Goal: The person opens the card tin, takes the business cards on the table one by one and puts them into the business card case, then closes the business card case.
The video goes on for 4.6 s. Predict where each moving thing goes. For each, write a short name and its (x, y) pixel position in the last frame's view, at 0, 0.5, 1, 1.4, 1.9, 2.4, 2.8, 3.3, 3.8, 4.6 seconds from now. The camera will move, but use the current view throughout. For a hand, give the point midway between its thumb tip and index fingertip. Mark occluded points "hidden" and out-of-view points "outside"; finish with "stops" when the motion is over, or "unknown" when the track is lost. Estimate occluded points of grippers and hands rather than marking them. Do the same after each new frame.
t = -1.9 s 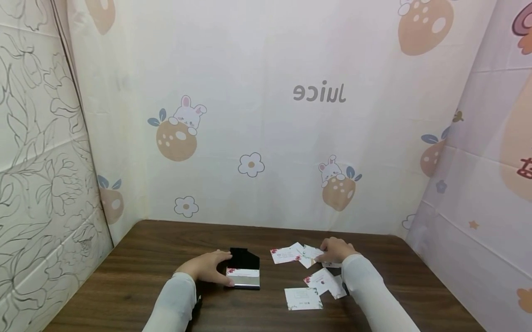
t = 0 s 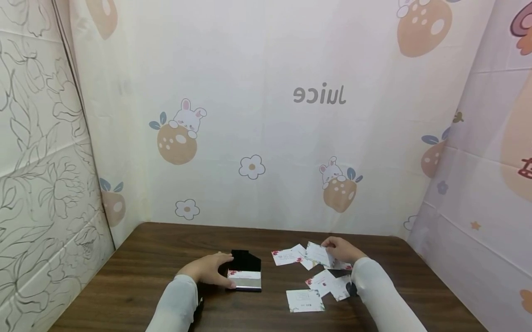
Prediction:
white business card with green leaf border: (318, 255) (319, 254) (306, 253) (290, 254) (258, 260) (246, 262) (245, 267) (243, 271) (241, 274) (240, 276)
right hand: (334, 251) (332, 249) (321, 249) (303, 250) (270, 252) (258, 256) (256, 260) (255, 272) (255, 277) (256, 278)

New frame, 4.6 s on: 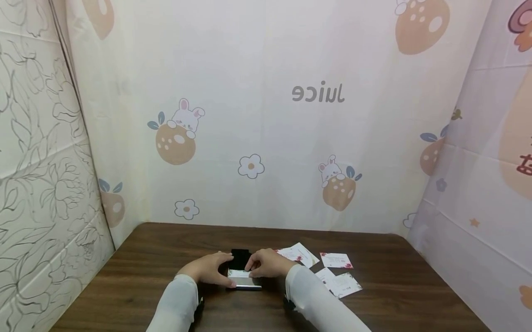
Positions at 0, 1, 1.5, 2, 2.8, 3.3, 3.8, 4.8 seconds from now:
right hand: (256, 277) (268, 261) (287, 251) (293, 254) stops

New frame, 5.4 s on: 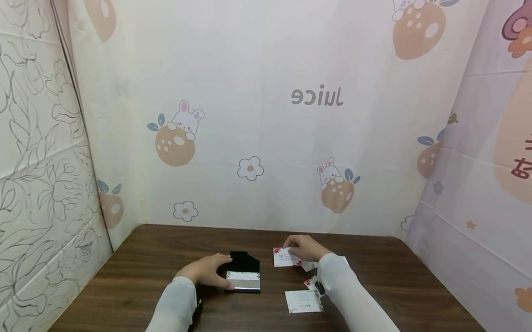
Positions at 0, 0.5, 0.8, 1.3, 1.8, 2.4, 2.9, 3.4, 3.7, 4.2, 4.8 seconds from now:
white business card with red flowers: (287, 256) (286, 255) (283, 254) (269, 256) (250, 259) (244, 269) (244, 271) (243, 271) (240, 275) stops
right hand: (295, 252) (294, 250) (290, 248) (277, 250) (257, 254) (253, 263) (254, 267) (254, 269) (252, 277) stops

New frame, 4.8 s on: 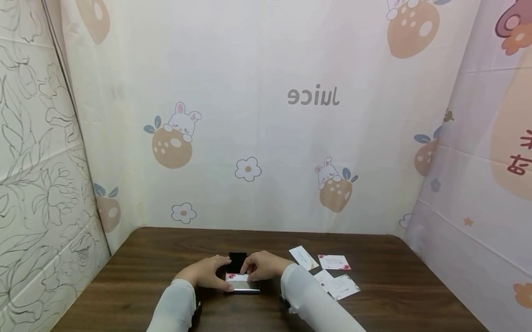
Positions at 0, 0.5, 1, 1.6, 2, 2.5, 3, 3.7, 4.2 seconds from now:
right hand: (253, 280) (253, 279) (261, 267) (288, 255) (305, 257) (311, 261) stops

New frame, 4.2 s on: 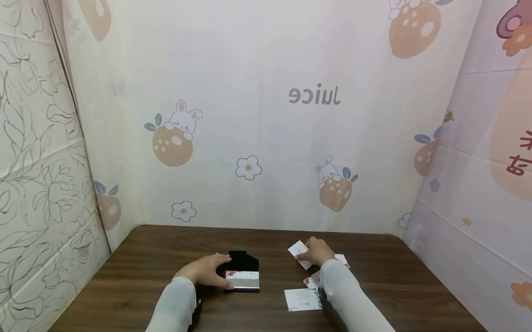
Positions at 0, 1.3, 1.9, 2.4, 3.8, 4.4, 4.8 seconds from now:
white business card with pale gold trim: (300, 255) (298, 254) (295, 251) (289, 249) (246, 257) (243, 264) (243, 267)
right hand: (309, 258) (312, 249) (308, 247) (300, 243) (257, 251) (252, 258) (252, 261)

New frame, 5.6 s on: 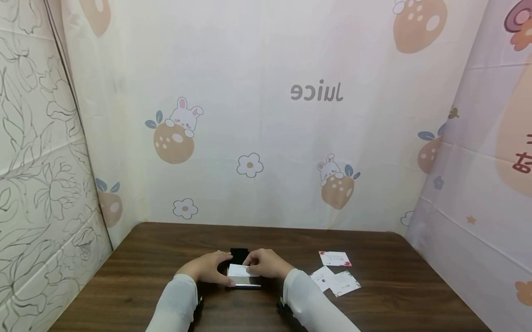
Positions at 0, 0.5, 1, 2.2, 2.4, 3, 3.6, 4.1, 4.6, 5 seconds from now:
right hand: (253, 272) (253, 275) (254, 276) (271, 270) (286, 269) (335, 278) (351, 288) (352, 290) (357, 290) (357, 288)

